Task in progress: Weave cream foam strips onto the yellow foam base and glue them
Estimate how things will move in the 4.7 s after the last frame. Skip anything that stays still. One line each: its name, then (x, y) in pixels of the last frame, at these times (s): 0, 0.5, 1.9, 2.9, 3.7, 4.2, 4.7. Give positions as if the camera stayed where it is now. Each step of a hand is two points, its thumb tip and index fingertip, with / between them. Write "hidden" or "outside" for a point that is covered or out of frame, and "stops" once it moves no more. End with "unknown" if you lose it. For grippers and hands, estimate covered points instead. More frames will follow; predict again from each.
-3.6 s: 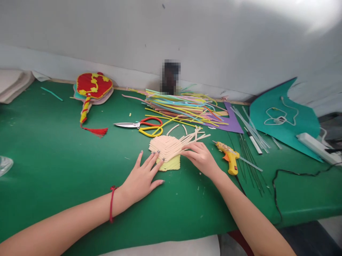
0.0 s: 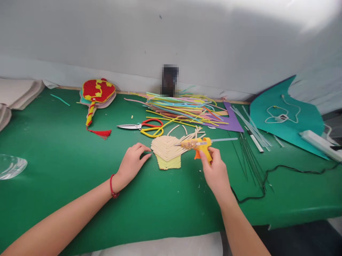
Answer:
yellow hot glue gun: (201, 145) (190, 147) (180, 149) (178, 149) (186, 154) (190, 157) (196, 159)
left hand: (150, 154)/(150, 153) (153, 154)/(153, 152) (147, 151)/(153, 149) (149, 154)/(157, 150) stops
right hand: (201, 151)/(204, 150) (183, 159)/(194, 152) (180, 161)/(186, 152) (179, 160)/(183, 153) (187, 166)/(191, 159) (191, 169)/(194, 162) (195, 171)/(199, 164)

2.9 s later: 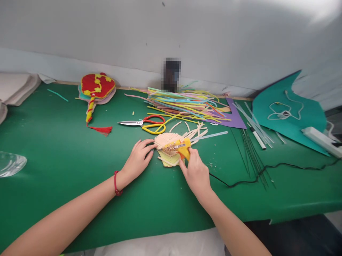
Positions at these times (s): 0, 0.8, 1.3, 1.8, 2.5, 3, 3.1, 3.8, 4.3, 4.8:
yellow hot glue gun: (182, 146) (190, 151) (194, 154) (200, 156) (204, 154) (200, 156) (201, 155) (207, 154) (210, 153) (213, 152)
right hand: (183, 157)/(187, 150) (191, 163)/(194, 156) (194, 166)/(198, 159) (199, 168)/(203, 161) (203, 166)/(207, 160) (199, 168)/(202, 161) (201, 168)/(203, 161) (205, 166)/(209, 160) (208, 165)/(213, 159) (210, 165)/(214, 158)

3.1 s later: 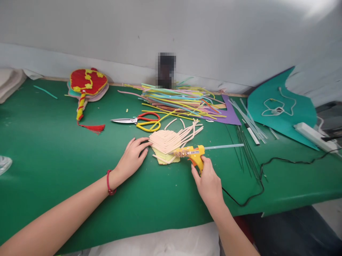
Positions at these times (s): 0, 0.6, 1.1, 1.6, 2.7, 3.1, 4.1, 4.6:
yellow hot glue gun: (194, 152) (200, 151) (204, 150) (206, 148) (220, 134) (224, 130) stops
long cream strip: (174, 159) (174, 159) (174, 159) (174, 159) (174, 159) (182, 148) (183, 150) (180, 145)
left hand: (147, 149)/(154, 144) (147, 149)/(154, 145) (147, 149)/(154, 144) (147, 149)/(153, 144) (149, 149)/(149, 151) (155, 156)/(153, 156) (152, 154)/(151, 155) (149, 148)/(151, 146)
right hand: (195, 165)/(198, 158) (200, 163)/(204, 157) (203, 162)/(207, 156) (205, 161)/(209, 154) unknown

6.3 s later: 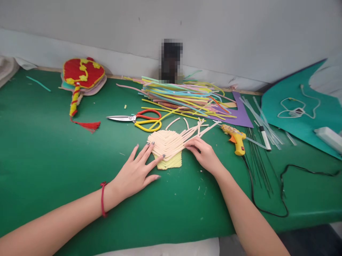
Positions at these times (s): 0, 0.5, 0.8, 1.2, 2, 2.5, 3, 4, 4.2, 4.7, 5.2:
left hand: (159, 176)/(164, 156) (159, 177)/(165, 158) (161, 186)/(168, 164) (161, 184)/(167, 161) (163, 183)/(161, 158) (163, 183)/(164, 159) (138, 150)/(140, 149) (143, 153)/(145, 149) (155, 168)/(153, 151) (162, 182)/(156, 156) (163, 180)/(158, 154)

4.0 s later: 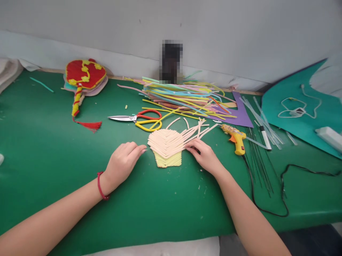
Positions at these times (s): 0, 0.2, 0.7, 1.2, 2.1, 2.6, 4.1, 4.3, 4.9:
left hand: (144, 153)/(145, 149) (155, 167)/(154, 151) (163, 181)/(157, 155) (163, 179)/(159, 154) (165, 183)/(168, 160) (164, 182)/(167, 160) (164, 181)/(167, 162) (164, 181)/(167, 162) (166, 181)/(164, 157)
right hand: (188, 148)/(185, 149) (188, 148)/(184, 149) (188, 147)/(184, 149) (188, 148)/(184, 149) (192, 151)/(187, 142) (179, 170)/(177, 153) (192, 162)/(193, 166) (193, 164)/(192, 169) (176, 169)/(176, 151)

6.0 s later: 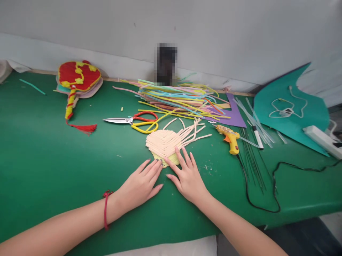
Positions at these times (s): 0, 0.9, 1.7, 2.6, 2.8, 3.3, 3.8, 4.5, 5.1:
left hand: (162, 184)/(165, 167) (160, 178)/(156, 154) (160, 178)/(161, 154) (162, 162)/(165, 159) (172, 144)/(173, 148) (176, 146)/(176, 148) stops
right hand: (168, 174)/(164, 158) (168, 173)/(166, 156) (178, 161)/(181, 145) (191, 143)/(186, 143) (186, 141)/(184, 142) (184, 143)/(181, 143) (183, 143)/(182, 144) stops

